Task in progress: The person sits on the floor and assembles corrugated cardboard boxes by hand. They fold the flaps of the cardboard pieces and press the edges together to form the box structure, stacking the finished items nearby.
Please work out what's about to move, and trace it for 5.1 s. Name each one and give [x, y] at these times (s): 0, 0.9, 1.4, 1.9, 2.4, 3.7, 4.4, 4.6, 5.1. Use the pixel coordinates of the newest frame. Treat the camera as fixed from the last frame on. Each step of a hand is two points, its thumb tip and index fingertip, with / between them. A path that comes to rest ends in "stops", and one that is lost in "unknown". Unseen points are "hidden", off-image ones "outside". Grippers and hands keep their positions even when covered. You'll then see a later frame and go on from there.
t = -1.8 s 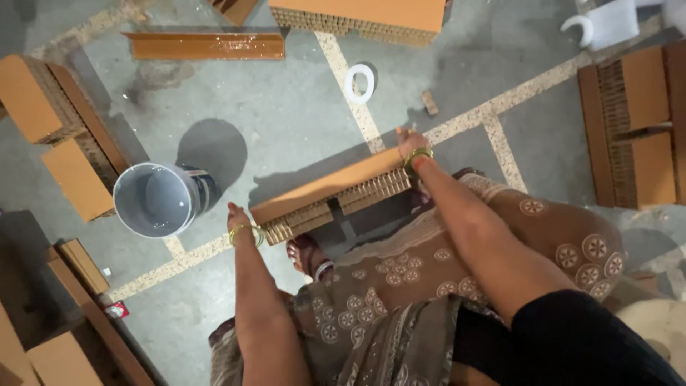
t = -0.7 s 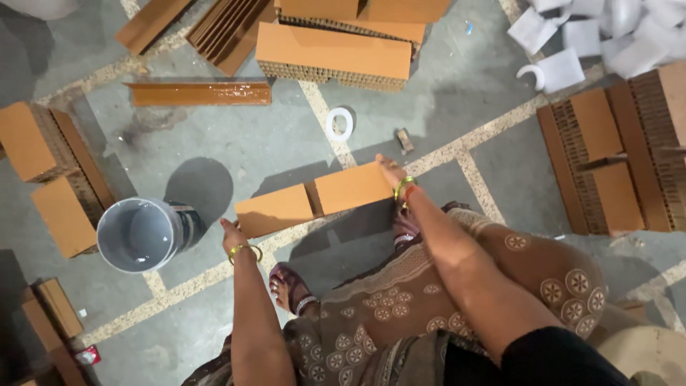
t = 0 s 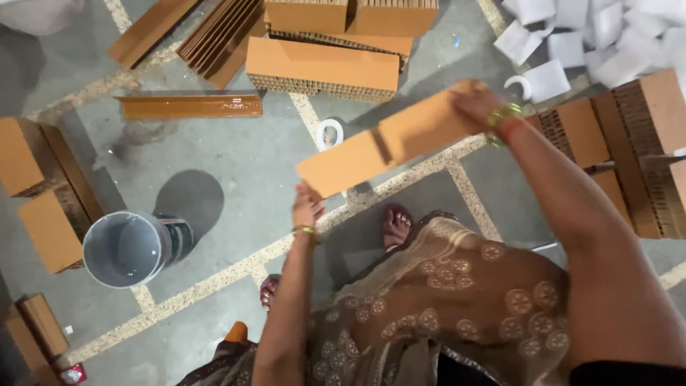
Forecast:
notched honeycomb cardboard block with edge strip: [384, 143] [506, 206] [501, 203] [534, 184] [517, 188] [604, 172] [605, 175] [606, 172] [624, 168]
left hand: [299, 189]/[310, 192] [400, 203]/[395, 204] [341, 236]/[342, 239] [338, 245]/[326, 248] [350, 258]/[340, 267] [352, 268]/[345, 263] [354, 269]/[349, 264] [356, 267]/[350, 261] [339, 261]/[334, 256]
right hand: [454, 99]/[464, 98] [549, 251]/[566, 251] [467, 206]/[458, 188] [534, 223]/[571, 193] [532, 235]/[555, 198] [607, 220]/[660, 187] [624, 222]/[652, 195] [635, 221]/[648, 200] [520, 229]/[537, 195]

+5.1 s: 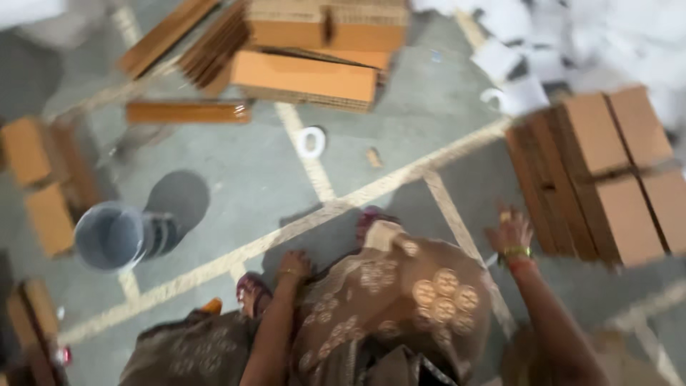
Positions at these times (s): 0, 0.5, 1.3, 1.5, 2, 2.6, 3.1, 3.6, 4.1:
notched honeycomb cardboard block with edge strip: [45, 186] [45, 186] [45, 186] [45, 186] [45, 186] [45, 186] [45, 186] [14, 158] [39, 119]
left hand: [313, 256]/[309, 252] [262, 230]/[244, 223] [251, 204]/[238, 202] [160, 155]/[138, 152] [53, 264]/[6, 286] [196, 202]/[193, 195] [85, 225]/[29, 233] [40, 212]/outside [19, 175]/[22, 131]
right hand: [488, 231]/[505, 198] [411, 210]/[407, 206] [350, 200]/[346, 185] [358, 222]/[356, 207] [374, 200]/[374, 177] [338, 111]/[339, 71] [380, 160]/[382, 123] [347, 172]/[346, 145] [340, 158]/[343, 154]

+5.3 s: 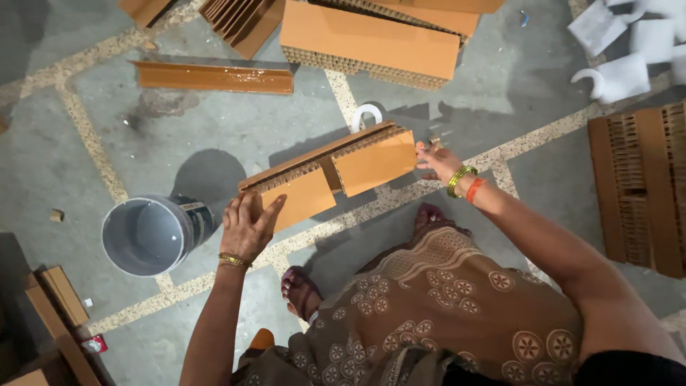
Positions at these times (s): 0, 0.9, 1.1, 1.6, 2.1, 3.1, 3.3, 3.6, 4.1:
notched honeycomb cardboard block with edge strip: [330, 175] [325, 180] [326, 180] [338, 207] [337, 214] [337, 213] [334, 210] [337, 207] [339, 212]
left hand: [268, 222]/[280, 200] [277, 237]/[277, 203] [281, 237]/[279, 208] [285, 268]/[285, 252] [334, 172]/[332, 165] [305, 192]/[297, 177] [267, 201]/[261, 192] [270, 202]/[268, 196] [297, 193]/[290, 182]
right hand: [418, 149]/[418, 148] [412, 159]/[413, 160] [413, 162]/[415, 163] [423, 190]/[425, 204] [354, 178]/[352, 157] [361, 167]/[363, 154] [359, 166]/[360, 154] [360, 167]/[361, 162] [352, 175]/[353, 165]

